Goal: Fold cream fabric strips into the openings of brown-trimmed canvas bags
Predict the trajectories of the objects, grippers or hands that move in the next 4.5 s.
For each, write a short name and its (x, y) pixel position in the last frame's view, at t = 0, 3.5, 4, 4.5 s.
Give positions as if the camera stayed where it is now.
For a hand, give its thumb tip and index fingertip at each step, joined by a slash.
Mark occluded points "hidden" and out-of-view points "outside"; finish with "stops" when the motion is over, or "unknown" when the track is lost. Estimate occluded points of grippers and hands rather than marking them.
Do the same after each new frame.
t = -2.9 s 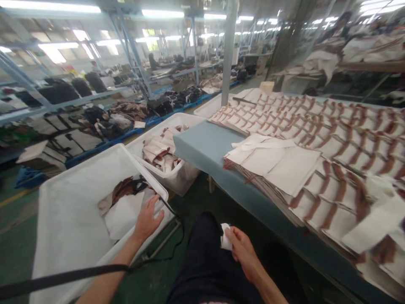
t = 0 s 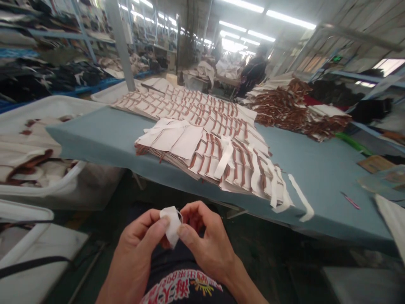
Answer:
cream fabric strip: (171, 225) hidden hidden (192, 168)
brown-trimmed canvas bag: (171, 137) (173, 138) (153, 162) (161, 161)
left hand: (168, 216)/(165, 229) (180, 163)/(182, 158) (142, 153)/(143, 155) (121, 176)/(122, 161)
right hand: (173, 227)/(178, 221) (192, 151)/(191, 156) unknown

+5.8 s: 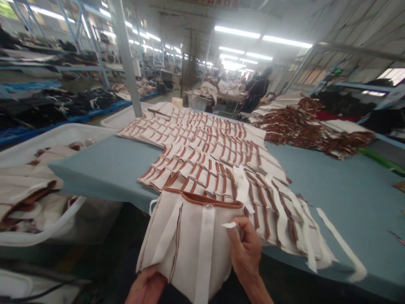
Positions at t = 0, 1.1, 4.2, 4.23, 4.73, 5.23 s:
cream fabric strip: (229, 225) hidden hidden hidden hidden (213, 266)
brown-trimmed canvas bag: (189, 241) (190, 253) (107, 165) stops
brown-trimmed canvas bag: hidden hidden (161, 142) (160, 141) (118, 108) (183, 276)
left hand: (154, 265)/(160, 238) (142, 287)/(146, 254) (158, 128)/(155, 133) (156, 126)/(152, 132) (86, 120)/(90, 118) (141, 290)/(147, 298)

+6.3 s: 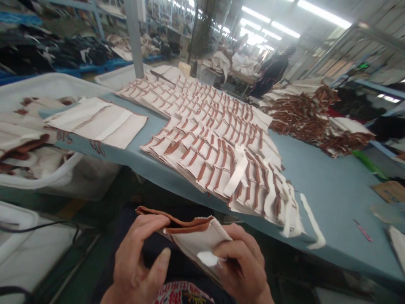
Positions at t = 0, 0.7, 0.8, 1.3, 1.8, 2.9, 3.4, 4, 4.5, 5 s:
cream fabric strip: (208, 258) (179, 269) (212, 245) (196, 231) (200, 234) (197, 236) (197, 230) (192, 231) (205, 224) (200, 219)
brown-trimmed canvas bag: (193, 239) (184, 247) (183, 244) (182, 235) (181, 234) (185, 246) (185, 245) (189, 251) (189, 246) (187, 246)
left hand: (161, 241)/(168, 225) (169, 234)/(170, 248) (168, 235)/(170, 247) (183, 242)/(179, 256) (184, 245)/(185, 255) (179, 241)/(184, 251) (185, 238)/(189, 247) (186, 239)/(193, 246) (189, 238)/(196, 243) (188, 236)/(193, 238)
right hand: (218, 256)/(215, 259) (187, 258)/(192, 267) (206, 238)/(209, 250) (184, 231)/(189, 236) (177, 252)/(192, 234) (187, 235)/(190, 236) (192, 231)/(195, 217) (194, 229)/(193, 233) (201, 241)/(197, 243) (194, 230)/(189, 236)

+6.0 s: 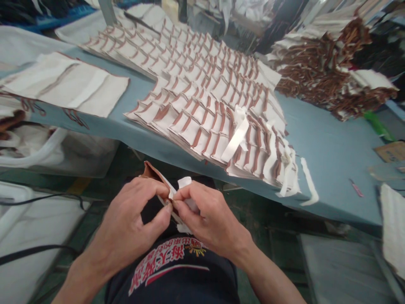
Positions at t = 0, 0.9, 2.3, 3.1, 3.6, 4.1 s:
cream fabric strip: (184, 186) (184, 189) (176, 204) (193, 199) (195, 204) (188, 210)
brown-trimmed canvas bag: (170, 201) (171, 217) (165, 213) (179, 229) (191, 240) (188, 246)
left hand: (166, 202)/(168, 202) (171, 202)/(166, 220) (151, 211)/(154, 232) (164, 201)/(155, 198) (194, 212)/(184, 213) (181, 207)/(174, 214)
right hand: (176, 201)/(174, 211) (167, 202)/(175, 206) (167, 219)/(166, 223) (189, 211)/(185, 165) (201, 216)/(176, 168) (197, 212)/(171, 186)

